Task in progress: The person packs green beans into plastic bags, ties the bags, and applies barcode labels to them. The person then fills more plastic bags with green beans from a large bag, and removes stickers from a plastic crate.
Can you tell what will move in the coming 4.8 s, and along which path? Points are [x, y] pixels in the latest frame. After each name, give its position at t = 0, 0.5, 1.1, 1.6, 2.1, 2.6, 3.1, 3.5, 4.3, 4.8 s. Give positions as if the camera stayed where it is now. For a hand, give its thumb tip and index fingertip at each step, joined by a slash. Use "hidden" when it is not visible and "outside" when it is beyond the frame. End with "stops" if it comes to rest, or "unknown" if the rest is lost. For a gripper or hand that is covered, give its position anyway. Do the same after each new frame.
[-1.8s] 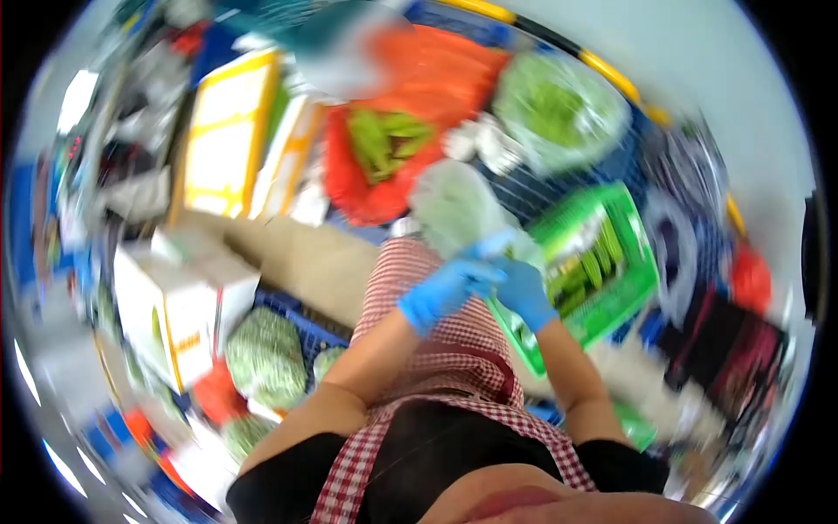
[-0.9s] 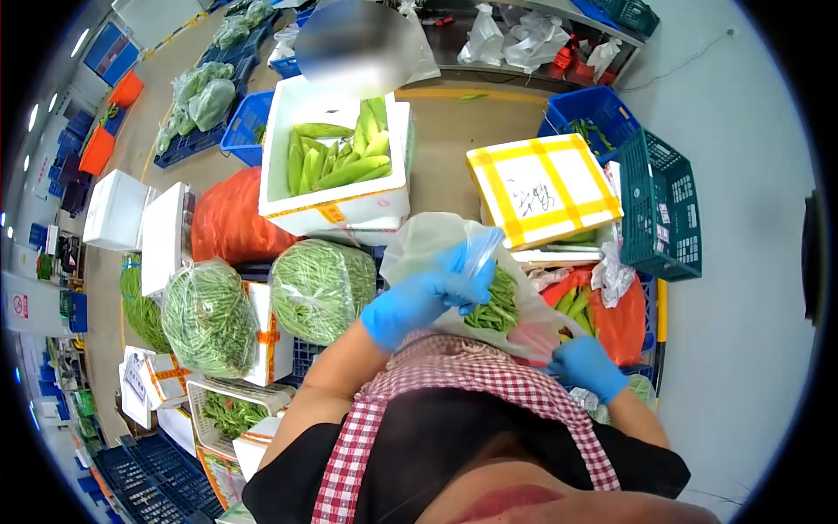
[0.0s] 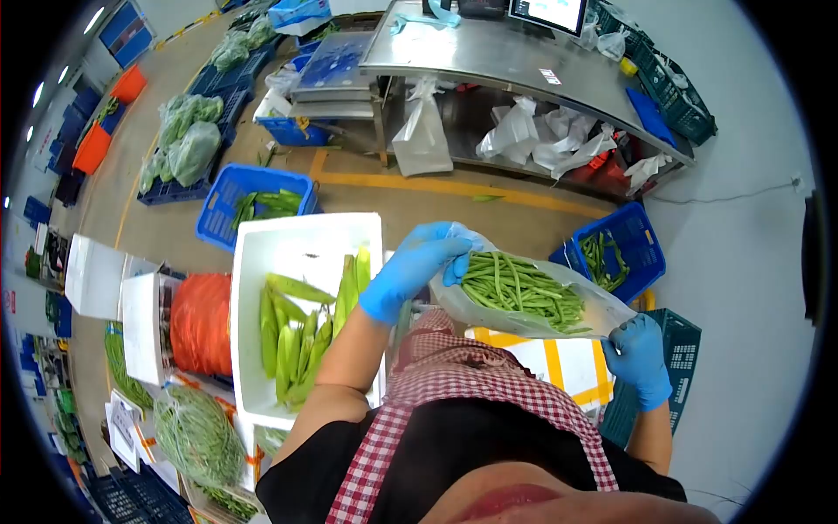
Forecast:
clear plastic bag of green beans: [521, 291] [466, 162] [338, 66] [320, 26] [332, 48] [331, 42] [333, 27] outside [416, 6] [428, 10]
left hand: [470, 239]/[478, 250] [419, 83]/[426, 87] [313, 12]/[315, 13] outside [311, 47]/[312, 49] [316, 32]/[312, 38] [306, 12]/[305, 13] outside outside outside
right hand: [609, 342]/[619, 346] [532, 179]/[532, 172] [560, 170]/[559, 171] [458, 96]/[459, 100] [434, 85]/[436, 91] [425, 85]/[427, 91] [426, 78]/[428, 84] outside outside outside

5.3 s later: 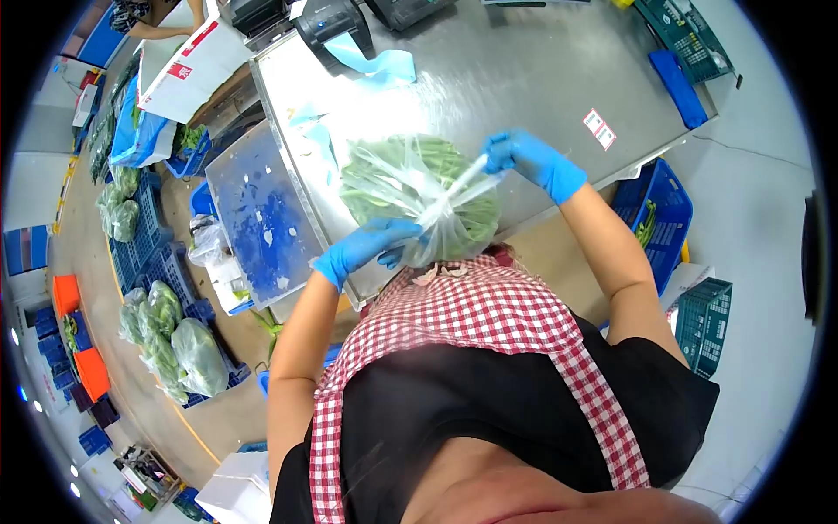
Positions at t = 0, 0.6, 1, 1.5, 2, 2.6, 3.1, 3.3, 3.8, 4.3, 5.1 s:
clear plastic bag of green beans: [422, 199] [429, 195] [421, 191] [420, 191] [420, 191] [420, 191] [420, 191] [420, 191] [420, 191] [414, 181] [363, 216]
red-bordered barcode label sheet: [598, 128] [598, 128] [598, 128] [597, 129] [533, 105] [449, 148] [452, 163] [454, 146] [555, 144] [509, 157] [509, 157]
single barcode sticker: [605, 136] [605, 136] [605, 136] [602, 140] [537, 124] [450, 173] [460, 190] hidden hidden hidden hidden
left hand: [412, 225]/[420, 240] [441, 185]/[434, 143] [400, 239]/[407, 230] [300, 246]/[307, 227] [457, 134]/[433, 107] [450, 178]/[439, 152] [438, 198]/[433, 190] [431, 205]/[431, 200] [361, 225]/[357, 222] [372, 216]/[355, 201] [301, 447]/[307, 435]
right hand: [492, 161]/[481, 159] [472, 167]/[447, 161] [476, 146]/[482, 144] [600, 120]/[613, 108] [544, 83]/[532, 87] [458, 133]/[441, 132] [453, 153]/[442, 152] [463, 135]/[453, 133] [561, 134]/[556, 133] [550, 129]/[567, 111] [283, 190]/[296, 152]

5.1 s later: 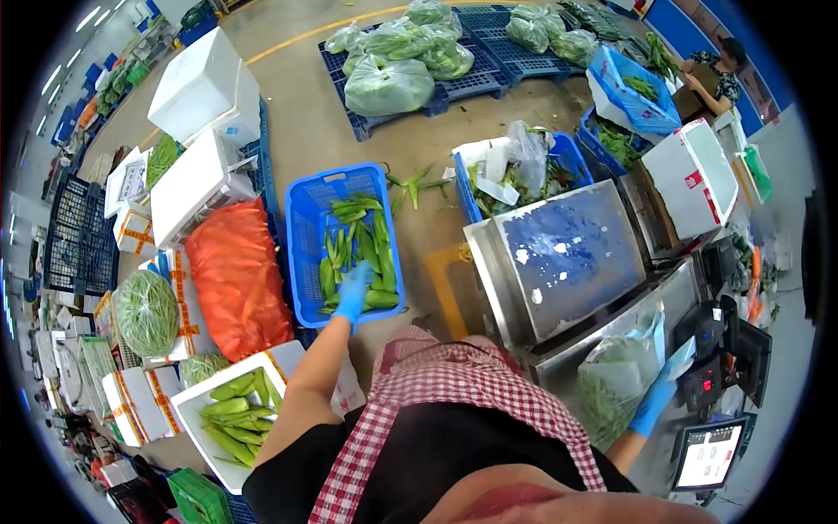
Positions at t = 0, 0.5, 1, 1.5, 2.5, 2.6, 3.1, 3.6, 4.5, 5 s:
clear plastic bag of green beans: [615, 386] [492, 146] outside outside hidden hidden hidden hidden hidden hidden
translucent plastic bag: hidden hidden hidden hidden hidden hidden hidden [562, 507] outside outside
left hand: [365, 263]/[372, 267] [314, 303]/[330, 306] [359, 269]/[365, 277] [343, 265]/[346, 265] [463, 355]/[460, 356] [482, 385]/[479, 383] [510, 415]/[506, 412] [560, 493]/[555, 486] outside outside
right hand: [668, 364]/[674, 365] [519, 98]/[522, 103] outside [493, 236]/[494, 239] [523, 478]/[521, 478] [538, 492]/[536, 494] [560, 507]/[558, 507] [544, 511]/[545, 510] outside outside

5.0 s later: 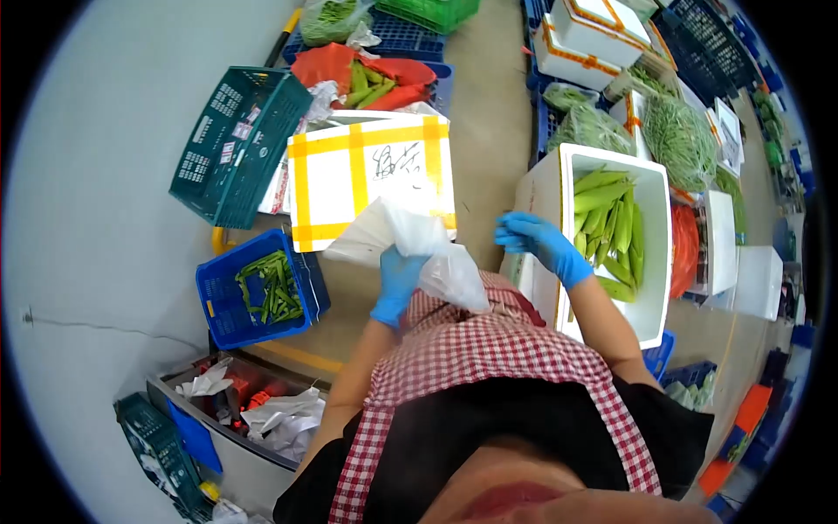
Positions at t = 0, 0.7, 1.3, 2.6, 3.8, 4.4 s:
translucent plastic bag: [406, 246] [397, 68] outside outside outside outside
left hand: [442, 250]/[435, 242] [410, 70]/[407, 73] outside outside outside outside
right hand: [518, 224]/[506, 225] [423, 70]/[414, 78] outside outside outside [302, 17]/[301, 15]

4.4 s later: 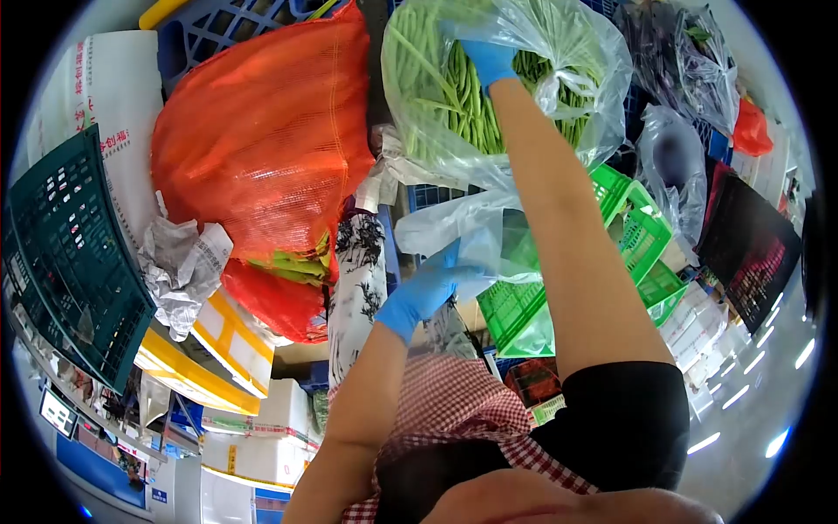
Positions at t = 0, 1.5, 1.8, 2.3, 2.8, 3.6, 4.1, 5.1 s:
translucent plastic bag: [469, 236] [487, 251] [498, 250] [479, 255] [473, 243] [428, 226] [438, 226] [453, 245]
handful of green beans: hidden [625, 232] [477, 234] [459, 235] hidden hidden hidden hidden
handful of green beans: hidden hidden hidden hidden hidden hidden [460, 62] [475, 205]
left hand: [479, 271]/[479, 239] [458, 268]/[449, 228] [454, 266]/[451, 240] [456, 262]/[450, 231] [452, 246]/[445, 224] [439, 224]/[439, 211] [431, 228]/[430, 212] [445, 253]/[440, 221]
right hand: [443, 33]/[465, 16] [601, 229]/[636, 213] [468, 262]/[505, 223] [472, 257]/[462, 245] [478, 92]/[491, 70] [411, 51]/[447, 39] [431, 64]/[460, 50] [456, 227]/[483, 197]

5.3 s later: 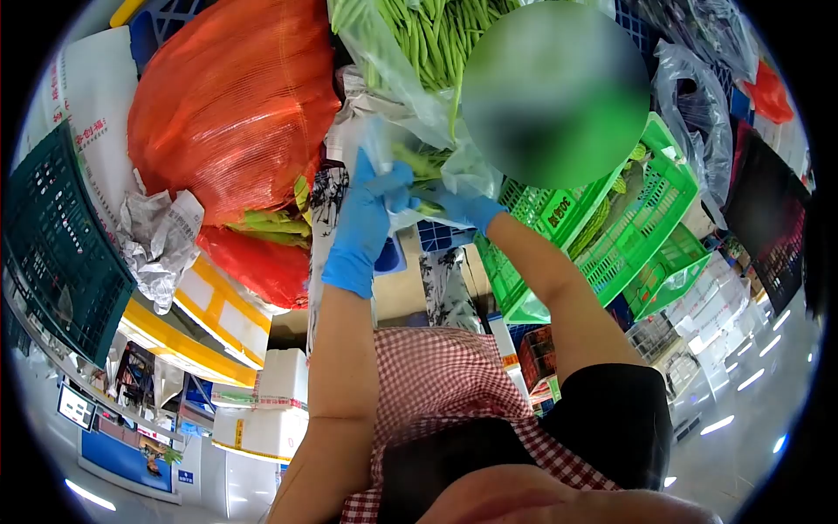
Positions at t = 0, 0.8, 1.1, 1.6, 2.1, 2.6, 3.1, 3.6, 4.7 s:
translucent plastic bag: [426, 173] [394, 150] [377, 147] [396, 146] [425, 156] [437, 167] [420, 169] [396, 158] [428, 166]
handful of green beans: hidden hidden hidden [384, 4] [456, 19] [411, 156] hidden hidden hidden
handful of green beans: hidden hidden hidden hidden hidden hidden hidden [439, 30] [444, 124]
left hand: [405, 175]/[394, 148] [389, 156]/[384, 127] [379, 140]/[381, 119] [393, 143]/[390, 123] [392, 160]/[387, 132] [399, 179]/[390, 147] [392, 171]/[375, 129] [377, 163]/[369, 129] [391, 164]/[380, 134]
right hand: [433, 202]/[428, 175] outside outside outside outside [419, 179]/[422, 141] [454, 35]/[488, 8] [427, 53]/[454, 9] [423, 160]/[454, 119]

